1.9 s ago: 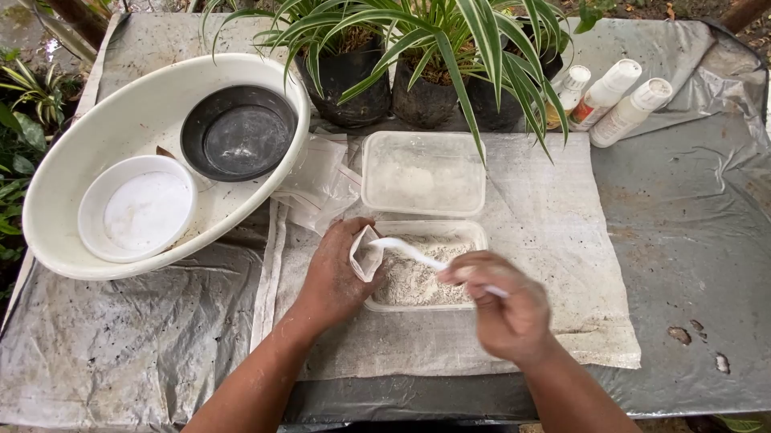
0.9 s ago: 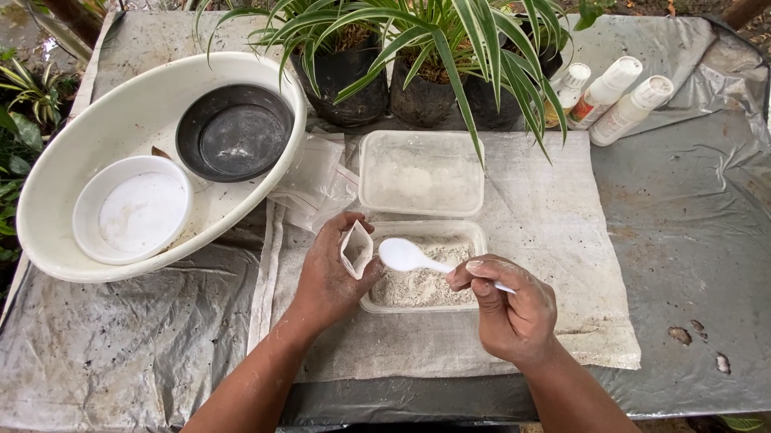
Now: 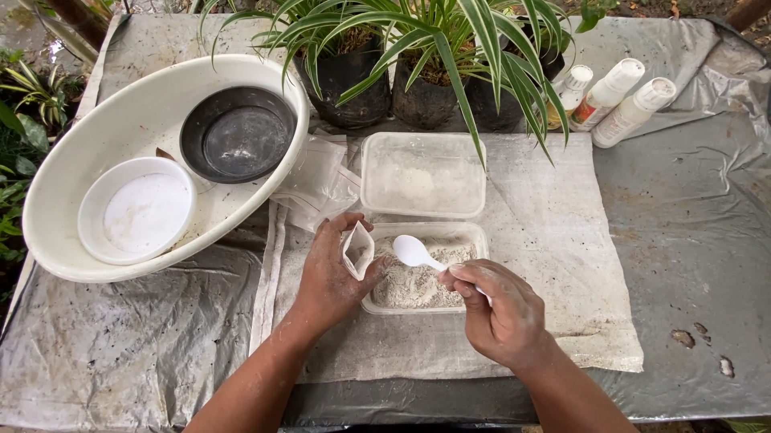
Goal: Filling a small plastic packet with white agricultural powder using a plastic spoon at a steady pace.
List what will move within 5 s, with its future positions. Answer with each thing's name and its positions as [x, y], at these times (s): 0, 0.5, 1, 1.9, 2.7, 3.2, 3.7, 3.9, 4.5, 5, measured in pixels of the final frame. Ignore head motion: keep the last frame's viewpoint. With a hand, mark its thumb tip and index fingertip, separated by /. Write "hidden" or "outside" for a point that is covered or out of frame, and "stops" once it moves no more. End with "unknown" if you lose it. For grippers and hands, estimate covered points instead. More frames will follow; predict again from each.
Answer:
white plastic spoon: [440, 266] [438, 270] [437, 270] [416, 295] [433, 277] [443, 268] [450, 261] [451, 260] [443, 253] [443, 247]
small clear plastic packet: [358, 250] [358, 251] [359, 251] [353, 247] [353, 244] [355, 247] [330, 244] [331, 242] [349, 247] [357, 251]
left hand: [382, 260]/[361, 217] [381, 259]/[361, 215] [383, 258]/[361, 217] [385, 258]/[358, 213] [384, 257]/[356, 210] [389, 259]/[359, 212] [352, 234]/[351, 217] [355, 236]/[346, 218] [378, 260]/[351, 213] [378, 254]/[361, 222]
right hand: [462, 281]/[453, 268] [463, 290]/[459, 279] [468, 290]/[460, 276] [462, 321]/[452, 314] [473, 292]/[467, 281] [475, 286]/[464, 277] [477, 279]/[472, 268] [480, 278]/[473, 267] [456, 263]/[443, 239] [459, 258]/[444, 253]

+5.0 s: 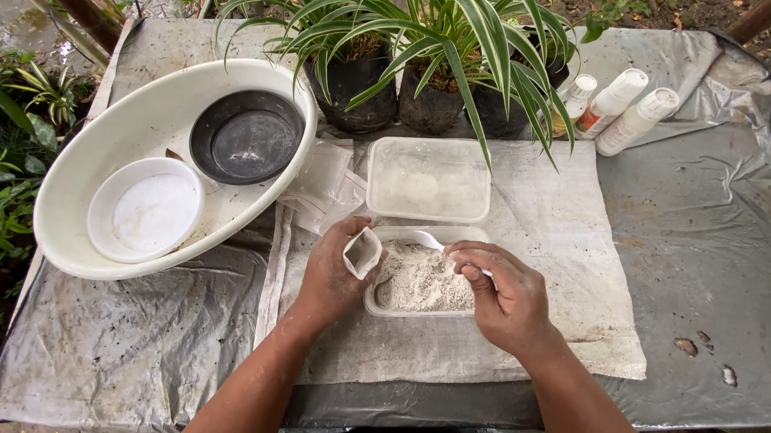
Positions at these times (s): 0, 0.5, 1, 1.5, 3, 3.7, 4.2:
white plastic spoon: [448, 250] [442, 257] [451, 252] [446, 256] [393, 279] [430, 265] [453, 253]
left hand: [383, 257]/[367, 225] [386, 254]/[367, 228] [388, 257]/[370, 222] [387, 261]/[372, 228] [395, 274]/[378, 228] [383, 257]/[367, 233] [383, 258]/[366, 234]
right hand: [464, 261]/[450, 256] [459, 268]/[442, 263] [469, 260]/[458, 254] [462, 257]/[453, 253] [418, 313]/[404, 303] [473, 298]/[459, 287] [467, 259]/[461, 253]

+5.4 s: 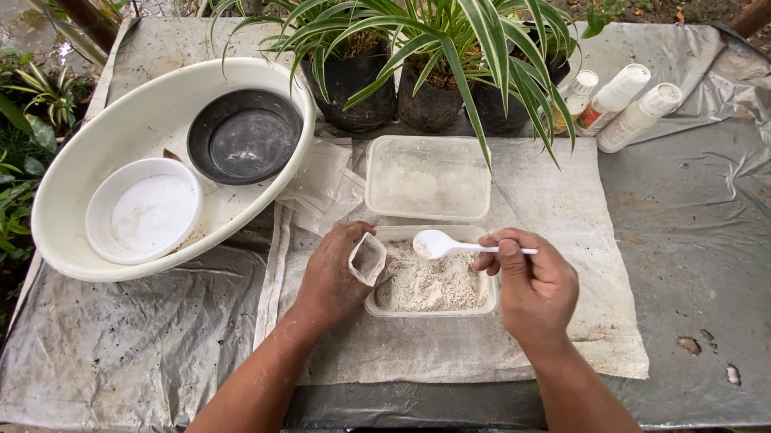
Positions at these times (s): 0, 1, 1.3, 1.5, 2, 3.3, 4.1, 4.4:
white plastic spoon: [470, 247] [406, 276] [470, 249] [452, 253] [452, 252] [455, 260] [463, 254] [451, 250]
right hand: [504, 244]/[489, 244] [435, 307]/[426, 293] [505, 251]/[495, 242] [474, 255]/[471, 249] [479, 250]/[472, 250] [503, 266]/[488, 258] [490, 265]/[480, 250] [468, 256]/[458, 250]

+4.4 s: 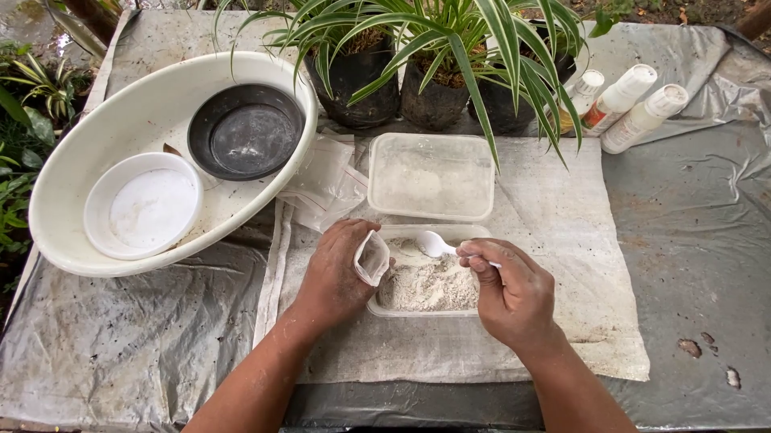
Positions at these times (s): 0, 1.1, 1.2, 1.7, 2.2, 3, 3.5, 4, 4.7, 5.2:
white plastic spoon: [455, 250] [425, 270] [450, 259] [444, 255] [446, 258] [447, 254] [453, 250] [450, 251] [401, 277] [466, 247]
small clear plastic packet: [372, 259] [373, 259] [373, 258] [373, 259] [372, 258] [362, 249] [358, 248] [369, 258] [371, 258] [361, 257]
left hand: [387, 265]/[376, 228] [393, 268]/[379, 230] [390, 261]/[380, 231] [390, 267]/[380, 227] [395, 272]/[379, 229] [386, 257]/[373, 226] [379, 251]/[368, 222] [391, 259]/[373, 230] [390, 273]/[377, 227] [346, 301]/[331, 205]
right hand: [472, 256]/[462, 250] [463, 297]/[452, 291] [489, 285]/[476, 277] [459, 259]/[450, 254] [497, 278]/[480, 266] [496, 287]/[480, 275] [478, 265]/[465, 254] [465, 256]/[454, 249] [433, 310]/[421, 301] [500, 264]/[487, 250]

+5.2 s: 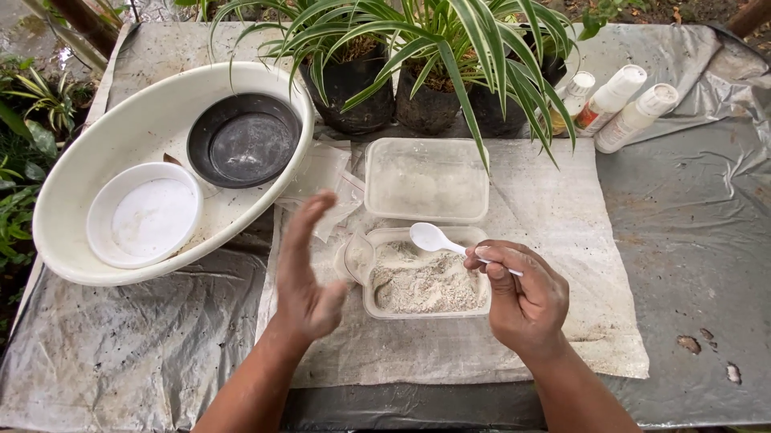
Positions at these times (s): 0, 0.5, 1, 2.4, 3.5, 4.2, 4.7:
white plastic spoon: [459, 249] [469, 250] [469, 252] [466, 253] [445, 258] [450, 253] [398, 277]
small clear plastic packet: [354, 259] [354, 259] [354, 259] [364, 258] [371, 265] stops
right hand: [493, 266]/[480, 251] [497, 261]/[484, 254] [493, 259]/[482, 253] [502, 252]/[486, 248] [461, 262]/[455, 256] [476, 256]/[465, 251] [432, 302]/[415, 299]

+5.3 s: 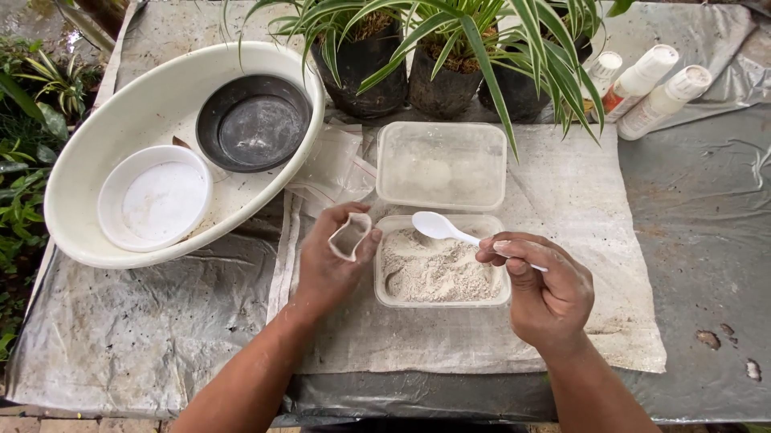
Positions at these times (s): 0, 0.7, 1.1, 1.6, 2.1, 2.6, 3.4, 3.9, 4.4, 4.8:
white plastic spoon: [470, 239] [433, 254] [432, 257] [439, 268] [449, 262] [468, 255] [472, 249] [461, 265] [462, 254] [468, 251]
small clear plastic packet: [349, 237] [361, 241] [359, 240] [360, 242] [360, 242] [361, 243] [361, 243] [362, 243] [361, 243] [368, 241]
right hand: [509, 261]/[494, 253] [458, 273]/[438, 270] [451, 279]/[432, 279] [461, 279]/[445, 280] [472, 268]/[457, 264] [489, 260]/[473, 256] [494, 251]/[481, 251] [482, 264]/[470, 266] [489, 252]/[482, 248] [495, 249]/[495, 233]

